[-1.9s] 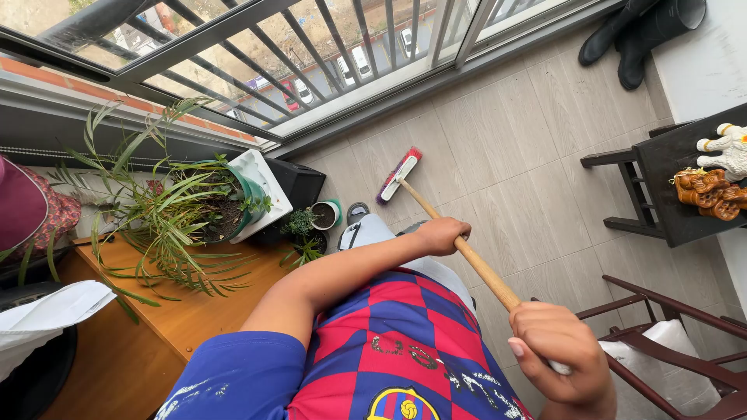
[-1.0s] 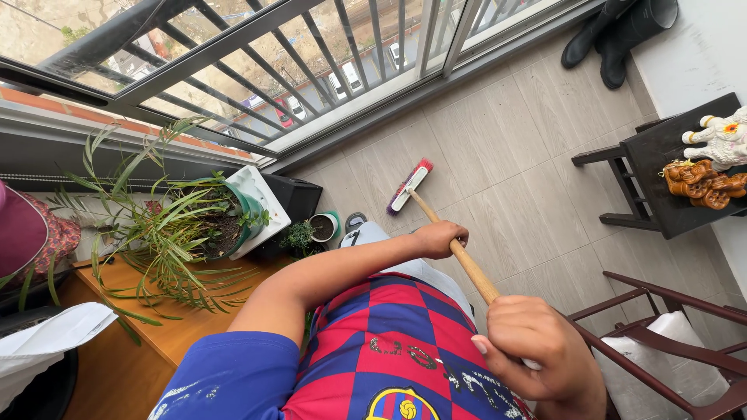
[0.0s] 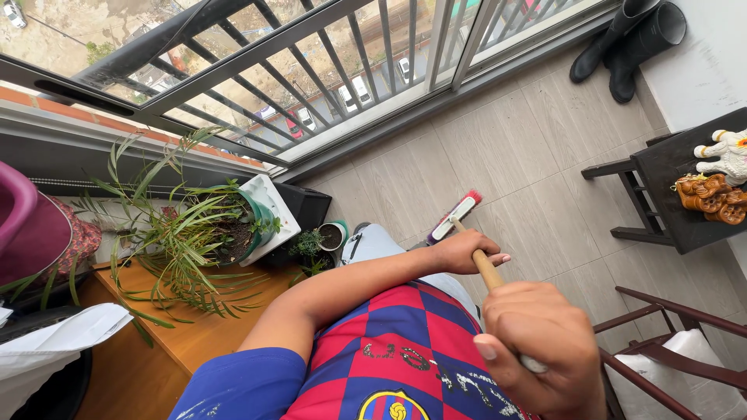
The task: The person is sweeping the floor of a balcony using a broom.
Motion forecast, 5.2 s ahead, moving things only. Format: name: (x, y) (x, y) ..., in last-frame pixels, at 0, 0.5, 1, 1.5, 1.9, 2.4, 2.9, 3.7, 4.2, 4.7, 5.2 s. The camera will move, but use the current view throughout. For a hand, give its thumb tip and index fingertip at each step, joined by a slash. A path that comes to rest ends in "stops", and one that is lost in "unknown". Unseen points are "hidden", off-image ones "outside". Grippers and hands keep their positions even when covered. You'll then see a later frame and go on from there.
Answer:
broom with wooden handle and red-purple bristles: (481, 259) (483, 250) (482, 258) (449, 234) (411, 213) (446, 229) (451, 235) (448, 236) (444, 228) (434, 237) (469, 253)
left hand: (508, 260)/(479, 261) (505, 243)/(481, 252) (512, 254)/(484, 259) (467, 228)/(448, 233) (422, 211)/(409, 211) (458, 231)/(446, 229) (467, 246)/(448, 239) (452, 239)/(446, 237) (450, 231)/(439, 230) (423, 239)/(425, 237) (472, 259)/(461, 256)
right hand: (479, 334)/(513, 350) (565, 349)/(586, 363) (445, 341)/(487, 346) (495, 328)/(521, 333) (440, 276)/(458, 284) (494, 306)/(506, 321) (456, 344)/(490, 336) (467, 317)/(489, 324) (461, 319)/(492, 326) (458, 309)/(480, 318) (490, 344)/(516, 352)

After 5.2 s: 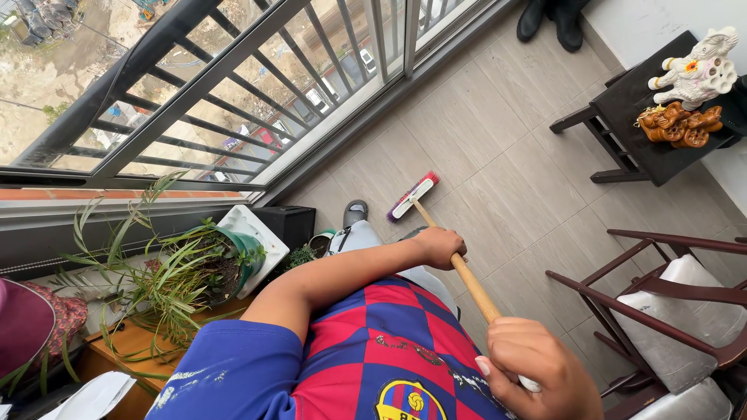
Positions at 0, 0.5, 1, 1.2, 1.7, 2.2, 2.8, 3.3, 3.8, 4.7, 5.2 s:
broom with wooden handle and red-purple bristles: (458, 262) (439, 207) (474, 233) (478, 226) (487, 192) (494, 231) (469, 200) (474, 230) (456, 215) (460, 224) (448, 205)
left hand: (465, 265)/(454, 263) (443, 202)/(434, 201) (477, 234)/(469, 232) (481, 228)/(469, 225) (489, 184)/(477, 183) (498, 229)/(485, 231) (472, 196)/(462, 196) (477, 235)/(474, 232) (469, 218)/(463, 216) (465, 231)/(462, 228) (456, 204)/(454, 202)
right hand: (481, 361)/(509, 367) (467, 293)/(486, 302) (497, 325)/(525, 344) (497, 326)/(533, 347) (509, 291)/(522, 311) (531, 316)/(542, 345) (528, 282)/(531, 303) (511, 301)/(521, 330) (477, 309)/(497, 305) (469, 302)/(490, 319) (453, 285)/(465, 301)

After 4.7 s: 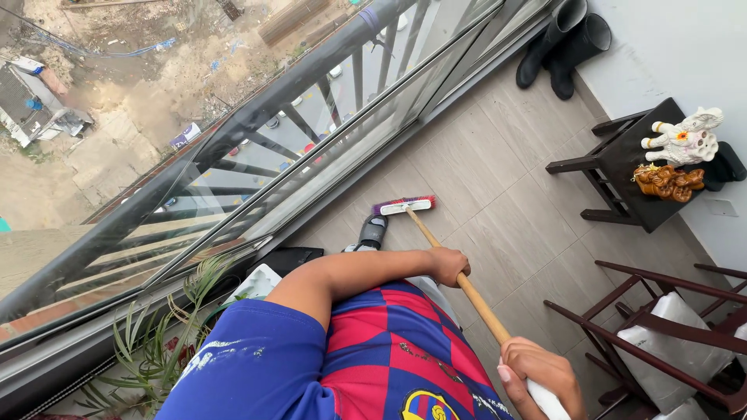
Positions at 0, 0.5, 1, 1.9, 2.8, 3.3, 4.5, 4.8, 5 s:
broom with wooden handle and red-purple bristles: (465, 283) (452, 265) (456, 289) (476, 292) (407, 278) (469, 321) (449, 273) (440, 243) (438, 245)
left hand: (460, 287)/(455, 283) (449, 259)/(446, 257) (449, 287)/(448, 285) (455, 284)/(453, 282) (385, 267)/(388, 262) (460, 313)/(447, 309) (446, 272)/(429, 267) (424, 234)/(421, 234) (417, 234)/(420, 232)
right hand: (499, 368)/(520, 385) (481, 350)/(493, 366) (469, 386)/(492, 402) (523, 391)/(541, 407) (447, 368)/(456, 372) outside (483, 362)/(499, 379) (478, 335)/(490, 346) (464, 336)/(479, 350)

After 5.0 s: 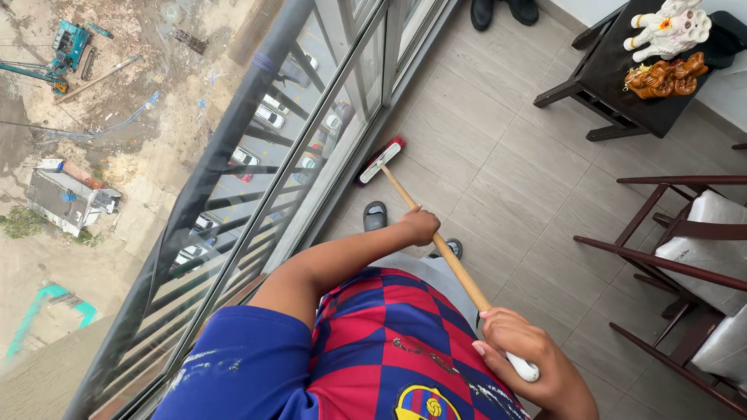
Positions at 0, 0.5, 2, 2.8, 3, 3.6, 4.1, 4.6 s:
broom with wooden handle and red-purple bristles: (442, 246) (459, 249) (413, 240) (426, 244) (417, 231) (461, 253) (412, 236) (462, 251)
left hand: (427, 236)/(430, 232) (450, 244)/(453, 241) (404, 235)/(407, 232) (425, 236)/(425, 232) (416, 226)/(418, 221) (453, 249)/(459, 249) (405, 231)/(410, 228) (456, 247)/(459, 246)
right hand: (479, 345)/(498, 354) (498, 354)/(514, 366) (463, 331)/(483, 336) (481, 342)/(497, 346) (457, 303)/(473, 311) (514, 347)/(524, 357) (452, 314)/(471, 319) (524, 347)/(539, 358)

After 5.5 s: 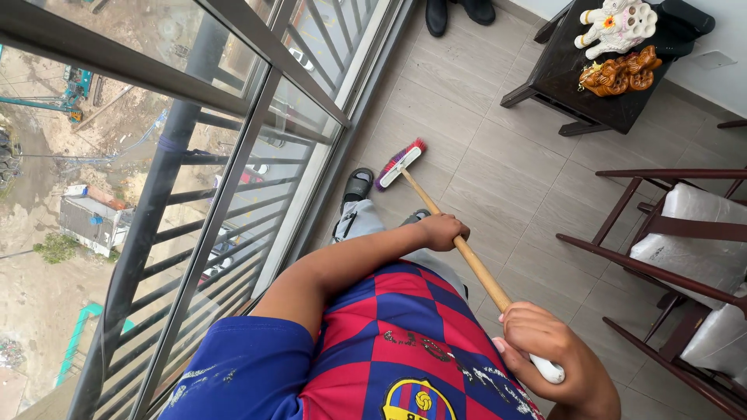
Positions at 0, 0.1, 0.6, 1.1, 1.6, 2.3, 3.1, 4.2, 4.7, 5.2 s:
broom with wooden handle and red-purple bristles: (462, 246) (470, 252) (472, 236) (485, 263) (555, 254) (648, 293) (530, 233) (509, 204) (545, 226) (513, 217)
left hand: (455, 242)/(461, 244) (461, 249)/(467, 249) (472, 231)/(462, 229) (470, 257)/(473, 257) (523, 238)/(513, 237) (583, 274)/(584, 276) (497, 220)/(501, 217) (484, 192)/(486, 190) (515, 217)/(516, 215) (483, 209)/(486, 206)
right hand: (499, 343)/(515, 350) (496, 344)/(520, 354) (541, 322)/(557, 342) (498, 359)/(535, 380) (693, 373)/(684, 380) outside (618, 334)/(631, 341) (594, 283)/(597, 293) (659, 333)/(679, 351) (603, 306)/(611, 319)

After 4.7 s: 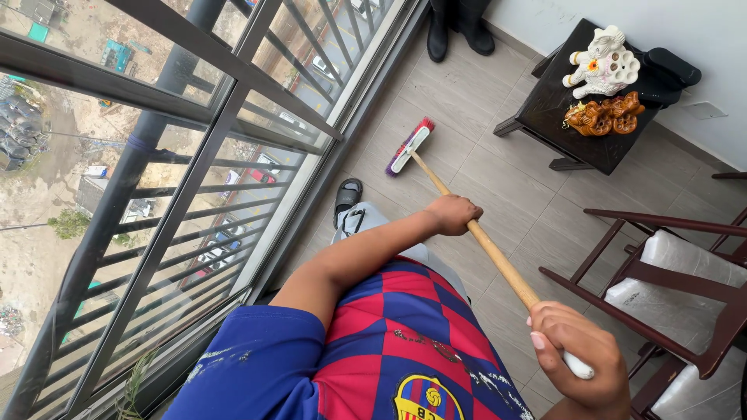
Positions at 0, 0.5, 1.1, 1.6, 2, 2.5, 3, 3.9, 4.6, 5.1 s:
broom with wooden handle and red-purple bristles: (477, 231) (458, 221) (516, 276) (466, 210) (465, 221) (513, 251) (474, 205) (460, 197) (480, 222) (498, 253)
left hand: (467, 223)/(469, 221) (444, 213)/(448, 211) (500, 269)/(503, 270) (457, 205)/(462, 203) (459, 216)/(463, 217) (496, 246)/(500, 249) (462, 201)/(466, 203) (446, 194)/(451, 193) (468, 213)/(472, 214) (479, 239)/(481, 238)
right hand: (532, 335)/(547, 353) (506, 310)/(512, 323) (587, 388)/(609, 418) (509, 323)/(516, 339) (486, 325)/(499, 338) (564, 372)/(575, 401) (503, 303)/(505, 328) (489, 301)/(497, 323) (517, 341)/(532, 365) (559, 377)/(570, 399)

